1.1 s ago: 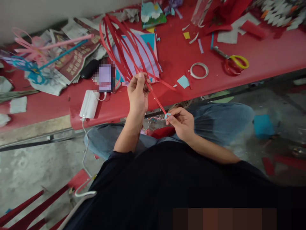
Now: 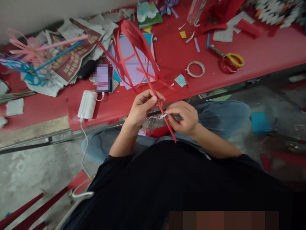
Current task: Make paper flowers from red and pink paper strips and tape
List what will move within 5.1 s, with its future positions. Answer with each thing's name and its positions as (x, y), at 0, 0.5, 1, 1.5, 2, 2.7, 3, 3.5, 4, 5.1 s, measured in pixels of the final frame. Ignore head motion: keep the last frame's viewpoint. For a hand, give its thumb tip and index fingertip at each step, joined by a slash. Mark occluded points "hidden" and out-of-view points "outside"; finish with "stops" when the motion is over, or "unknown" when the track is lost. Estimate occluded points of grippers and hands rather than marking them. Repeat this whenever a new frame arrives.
red paper strip flower with stem: (140, 61) (135, 69) (134, 70) (139, 76) (142, 67) (130, 66) (130, 65) (145, 53) (142, 40) (152, 55)
small light blue paper disc: (164, 116) (158, 115) (160, 109) (160, 105) (162, 102) (150, 101) (147, 98) (144, 90) (151, 82) (159, 83)
left hand: (159, 96)/(161, 99) (156, 107)/(160, 108) (160, 107)/(163, 105) (158, 101)/(161, 100) (164, 106)/(166, 109) (151, 102)/(152, 104) (148, 99)/(149, 102) (144, 91)/(146, 94) (154, 81)/(154, 90) (156, 83)/(162, 87)
right hand: (167, 115)/(164, 114) (164, 113)/(160, 114) (165, 109)/(161, 109) (159, 116)/(163, 119) (162, 112)/(165, 115) (159, 123)/(161, 126) (160, 123)/(160, 126) (169, 75)/(167, 63) (182, 67)/(178, 64) (168, 68)/(166, 67)

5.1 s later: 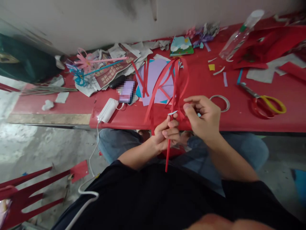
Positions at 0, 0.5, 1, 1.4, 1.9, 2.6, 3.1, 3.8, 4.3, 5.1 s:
red paper strip flower with stem: (172, 89) (176, 90) (179, 85) (178, 85) (174, 83) (171, 85) (170, 91) (166, 94) (166, 94) (166, 98)
small light blue paper disc: (173, 113) (176, 112) (173, 111) (174, 112) (171, 112) (170, 113) (171, 107) (170, 106) (165, 103) hidden
left hand: (169, 112)/(175, 117) (174, 113)/(178, 116) (173, 111)/(173, 114) (174, 112)/(175, 115) (172, 111)/(172, 114) (172, 112)/(171, 115) (173, 111)/(171, 111) (172, 109)/(171, 105) (167, 106)/(166, 100) (165, 122)/(165, 118)
right hand: (184, 105)/(183, 102) (175, 107)/(177, 107) (183, 104)/(182, 104) (179, 108)/(177, 108) (176, 111)/(174, 111) (175, 114)/(173, 113) (175, 107)/(174, 107) (175, 107)/(173, 106) (189, 111)/(187, 108) (215, 109)/(215, 108)

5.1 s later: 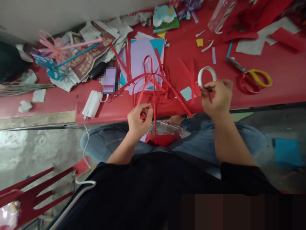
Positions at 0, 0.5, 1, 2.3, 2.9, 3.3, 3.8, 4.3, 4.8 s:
red paper strip flower with stem: (152, 83) (151, 82) (151, 82) (139, 57) outside (102, 33) (153, 69) (155, 67) (158, 68)
small light blue paper disc: hidden hidden hidden hidden outside (96, 31) (130, 52) (148, 63) (160, 70)
white tape roll: (207, 79) (185, 87) (192, 87) (184, 93) (169, 92) (182, 49) (221, 49) (207, 66) (179, 100)
light blue paper scrap: (186, 93) (186, 93) (186, 93) (186, 93) (190, 90) (184, 68) (189, 66) stops
loose red paper strip: (182, 102) hidden hidden hidden (151, 84) (151, 41) stops
left hand: (151, 109)/(151, 105) (166, 113)/(163, 101) (168, 107)/(173, 105) (140, 109)/(135, 96) (109, 91)/(87, 67) (119, 106)/(110, 89) (152, 107)/(152, 97) (157, 106)/(155, 99) (171, 119)/(170, 107)
right hand: (202, 89)/(202, 87) (178, 99)/(181, 99) (185, 99)/(187, 100) (188, 102)/(186, 100) (173, 98)/(169, 95) (185, 56)/(183, 54) (218, 62)/(213, 60) (204, 78)/(201, 77) (172, 111)/(175, 111)

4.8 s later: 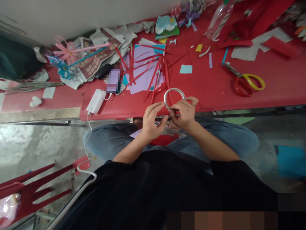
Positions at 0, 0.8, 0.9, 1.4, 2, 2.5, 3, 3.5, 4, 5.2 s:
white tape roll: (175, 99) (184, 99) (184, 97) (177, 101) (176, 100) (175, 103) (181, 102) (199, 84) stops
small white piece of tape: hidden hidden hidden hidden hidden hidden (162, 108) (153, 105) (166, 104) (174, 107)
left hand: (167, 116)/(166, 105) (172, 120)/(173, 111) (171, 119)/(170, 110) (170, 120)/(172, 112) (170, 118)/(170, 109) (167, 114)/(167, 114) (161, 103)/(159, 109) (153, 104)/(153, 104) (166, 115)/(166, 104) (174, 120)/(174, 105)
right hand: (168, 109)/(171, 110) (175, 109)/(177, 109) (176, 109)/(177, 108) (174, 111)/(175, 108) (171, 110)/(173, 109) (170, 113)/(171, 113) (176, 113)/(177, 113) (194, 92)/(195, 88) (168, 109)/(171, 108) (177, 109)/(177, 113)

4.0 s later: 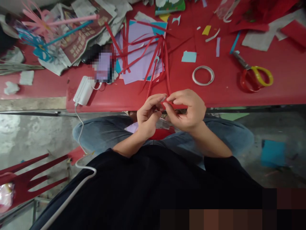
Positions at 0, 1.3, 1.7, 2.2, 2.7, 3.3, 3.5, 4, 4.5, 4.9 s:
red paper strip flower with stem: (156, 54) (156, 54) (156, 54) (153, 57) (154, 47) (186, 16) (175, 28) (148, 56) (136, 56) (138, 60)
small light blue paper disc: (157, 58) (157, 58) (157, 58) (156, 59) hidden hidden hidden (142, 88) (137, 95) hidden
small white piece of tape: (164, 99) (173, 103) (185, 88) (180, 74) (159, 55) (164, 61) (156, 70) (141, 87) (137, 96) hidden
left hand: (163, 112)/(164, 98) (171, 118)/(173, 100) (159, 109)/(164, 97) (151, 93)/(146, 78) (148, 95)/(146, 82) (156, 107)/(150, 91) (159, 107)/(151, 89) (144, 95)/(139, 90) (138, 100)/(131, 93) (140, 104)/(132, 94)
right hand: (166, 104)/(169, 104) (177, 105)/(176, 109) (188, 90)/(188, 93) (182, 76)/(179, 75) (159, 56)/(161, 49) (172, 64)/(166, 58) (164, 74)/(158, 70) (146, 92)/(141, 91) (142, 99)/(134, 92) (137, 91)/(137, 92)

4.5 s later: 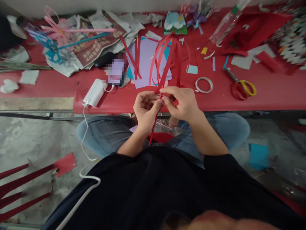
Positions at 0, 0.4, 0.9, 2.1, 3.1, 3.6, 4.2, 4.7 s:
left hand: (162, 99)/(153, 94) (162, 103)/(153, 95) (163, 104)/(154, 97) (163, 104)/(155, 96) (164, 105)/(156, 97) (163, 105)/(155, 97) (163, 104)/(155, 97) (164, 106)/(157, 98)
right hand: (164, 99)/(159, 92) (164, 91)/(161, 93) (168, 90)/(165, 89) (169, 93)/(169, 93) (167, 99)/(166, 97) (165, 102)/(165, 100) (166, 102)/(165, 100) (172, 101)/(168, 97)

